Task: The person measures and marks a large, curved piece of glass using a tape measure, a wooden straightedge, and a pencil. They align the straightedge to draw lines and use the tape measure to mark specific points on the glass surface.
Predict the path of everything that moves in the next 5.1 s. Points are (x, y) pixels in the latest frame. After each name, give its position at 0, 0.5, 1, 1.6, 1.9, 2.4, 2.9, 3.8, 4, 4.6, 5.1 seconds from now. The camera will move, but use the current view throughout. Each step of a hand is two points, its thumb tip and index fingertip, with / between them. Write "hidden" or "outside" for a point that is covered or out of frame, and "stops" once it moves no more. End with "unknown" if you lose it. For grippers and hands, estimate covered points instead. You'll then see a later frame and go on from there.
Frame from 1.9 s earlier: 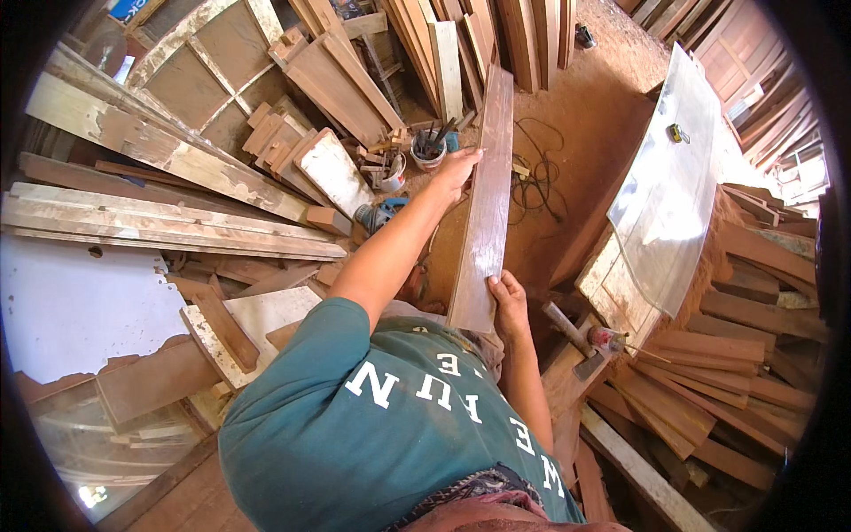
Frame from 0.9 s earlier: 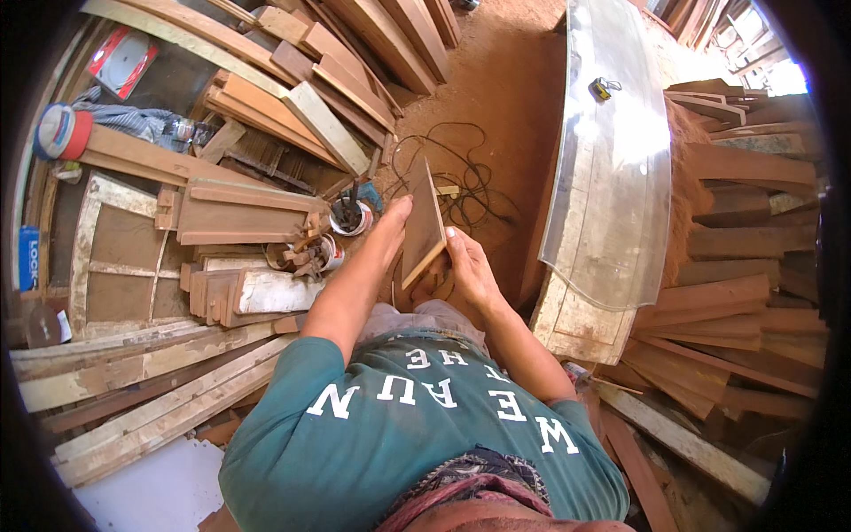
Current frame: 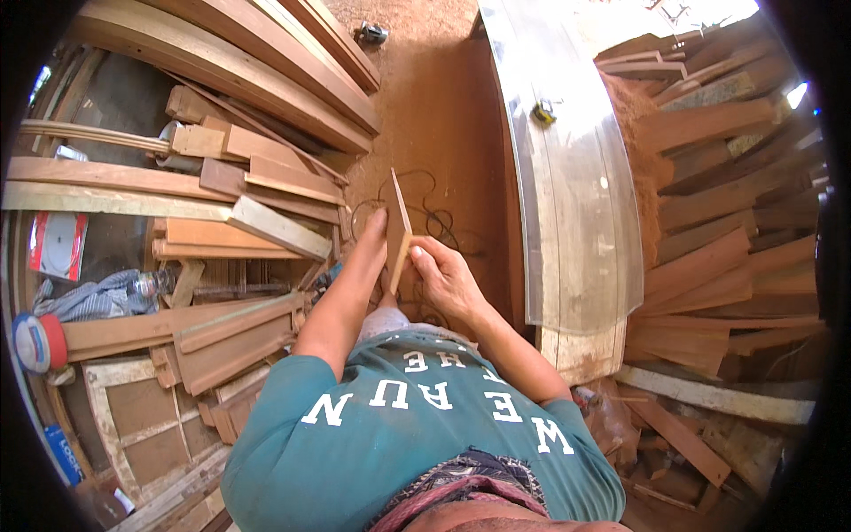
dark wooden straightedge plank: (398, 226) (371, 167) (359, 151) (390, 86) (414, 35) (451, 7) outside (532, 26) (536, 16) outside outside
left hand: (386, 208)/(401, 212) (352, 148)/(361, 159) (353, 151)/(365, 155) (384, 99)/(396, 103) (409, 58)/(421, 62) (429, 12)/(437, 17) outside/(496, 3) (534, 34)/(535, 44) (536, 22)/(540, 34) outside/(555, 4) outside
right hand: (416, 252)/(406, 246) (387, 172)/(374, 179) (353, 151)/(360, 135) (389, 64)/(400, 59) (412, 9)/outside (471, 10)/(475, 8) (486, 15)/(490, 21) (501, 27)/(508, 33) (510, 7)/(513, 15) outside outside

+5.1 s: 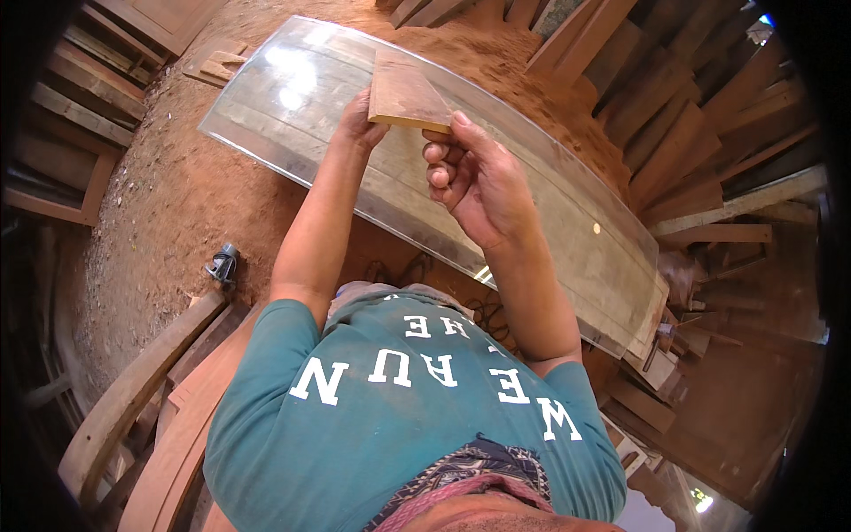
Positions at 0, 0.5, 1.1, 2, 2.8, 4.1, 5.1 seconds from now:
dark wooden straightedge plank: (402, 90) (392, 97) (414, 116) (365, 41) (582, 274) (619, 284) (602, 287)
left hand: (381, 75)/(398, 71) (403, 97)/(408, 94) (421, 102)/(410, 88) (318, 19)/(321, 18) (595, 221)/(583, 217) (612, 291)/(621, 261) unknown
right hand: (466, 117)/(436, 132) (447, 132)/(417, 144) (440, 177)/(422, 202) (499, 250)/(515, 228) (566, 358)/(559, 362) (603, 343)/(598, 347) (582, 356)/(579, 355)

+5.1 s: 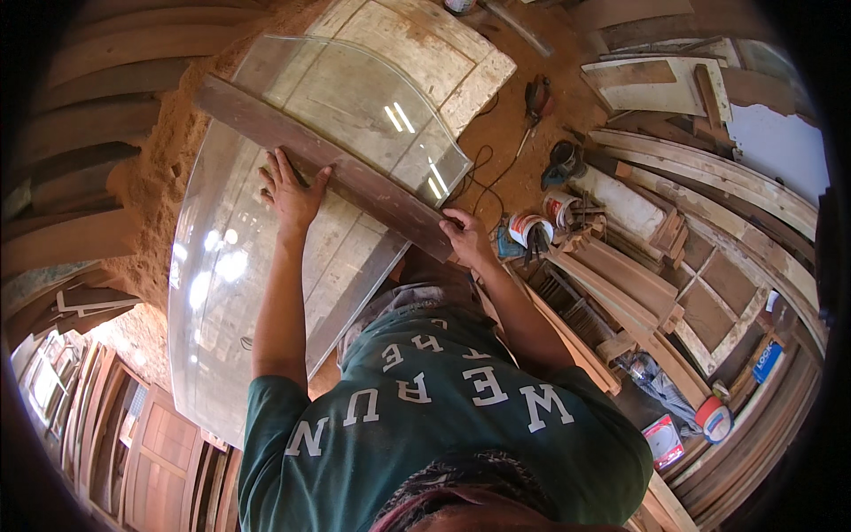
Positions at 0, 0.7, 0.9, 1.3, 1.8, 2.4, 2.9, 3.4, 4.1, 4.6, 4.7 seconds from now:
dark wooden straightedge plank: (332, 165) (334, 170) (332, 170) (320, 160) (318, 153) (321, 155) (320, 155) (321, 152) (333, 165) stops

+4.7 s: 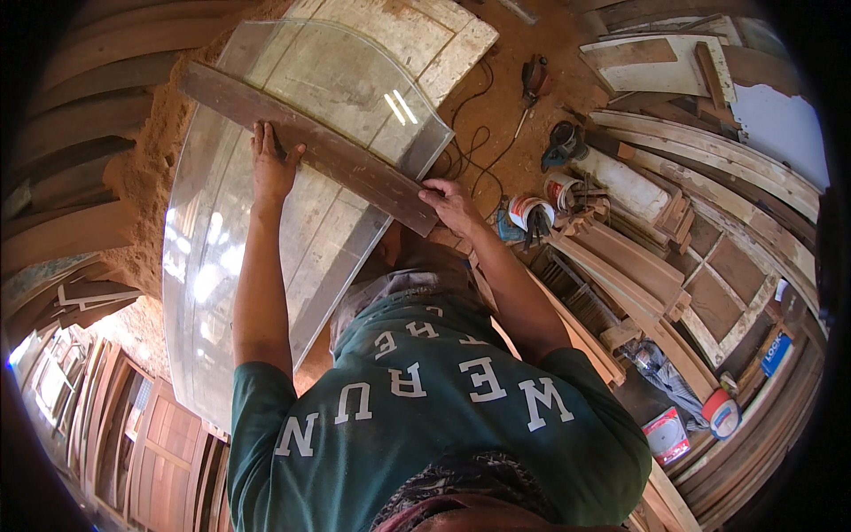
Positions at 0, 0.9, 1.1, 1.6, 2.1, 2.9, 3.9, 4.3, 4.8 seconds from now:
left hand: (303, 146)/(266, 122) (316, 164)/(267, 119) (315, 162)/(265, 116) (321, 159)/(270, 115) (320, 169)/(269, 125) (305, 112)/(271, 122) stops
right hand: (421, 193)/(424, 187) (434, 187)/(437, 182) (466, 219)/(464, 219) (469, 208)/(472, 198) (438, 201)/(444, 193) (438, 203)/(431, 198) stops

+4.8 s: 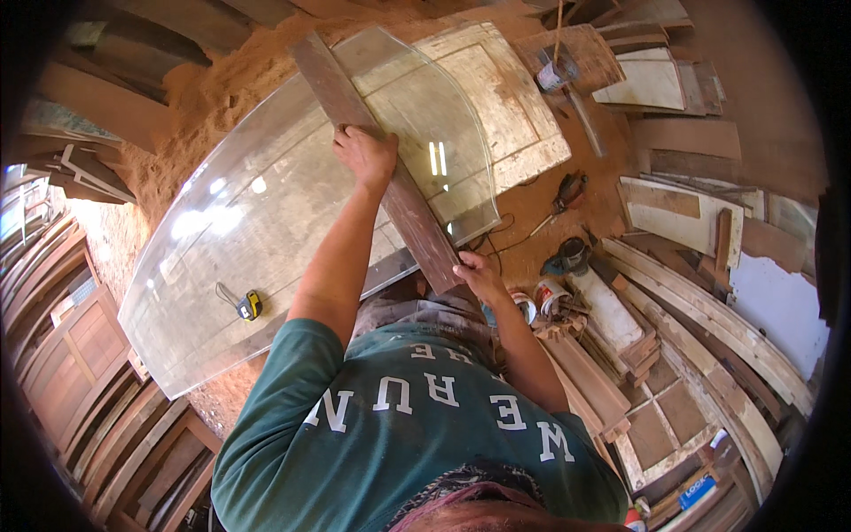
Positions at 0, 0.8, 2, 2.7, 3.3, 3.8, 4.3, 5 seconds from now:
thin wooden applicator stick: (558, 31) (558, 31) (558, 31) (558, 31) (568, 33) (629, 59) (604, 54) (610, 62)
left hand: (388, 135)/(352, 130) (389, 182)/(367, 137) (399, 200)/(368, 138) stops
right hand: (455, 267)/(456, 260) (452, 261)/(455, 253) (450, 260)/(453, 251) (509, 211)/(511, 203) (557, 41)/(561, 41) (627, 56)/(623, 59) (592, 59)/(589, 57) (598, 64)/(597, 63)

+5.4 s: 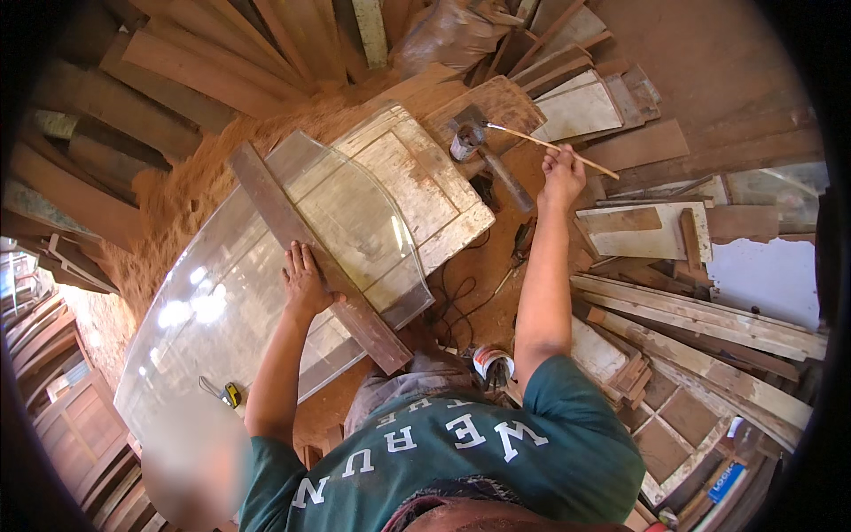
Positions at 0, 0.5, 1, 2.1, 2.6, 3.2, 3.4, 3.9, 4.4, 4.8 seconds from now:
thin wooden applicator stick: (552, 148) (473, 146) (287, 151) (428, 325) (287, 156) (279, 154) (311, 189) (431, 343) (406, 331) (427, 231)
right hand: (566, 148)/(563, 144) (494, 147)/(489, 144) (284, 154)/(284, 150) (427, 330)/(428, 328) (289, 163)/(287, 158) (274, 156)/(272, 154) (305, 195)/(306, 190) (435, 347)/(435, 343) (405, 332)/(402, 328) (445, 260)/(430, 237)

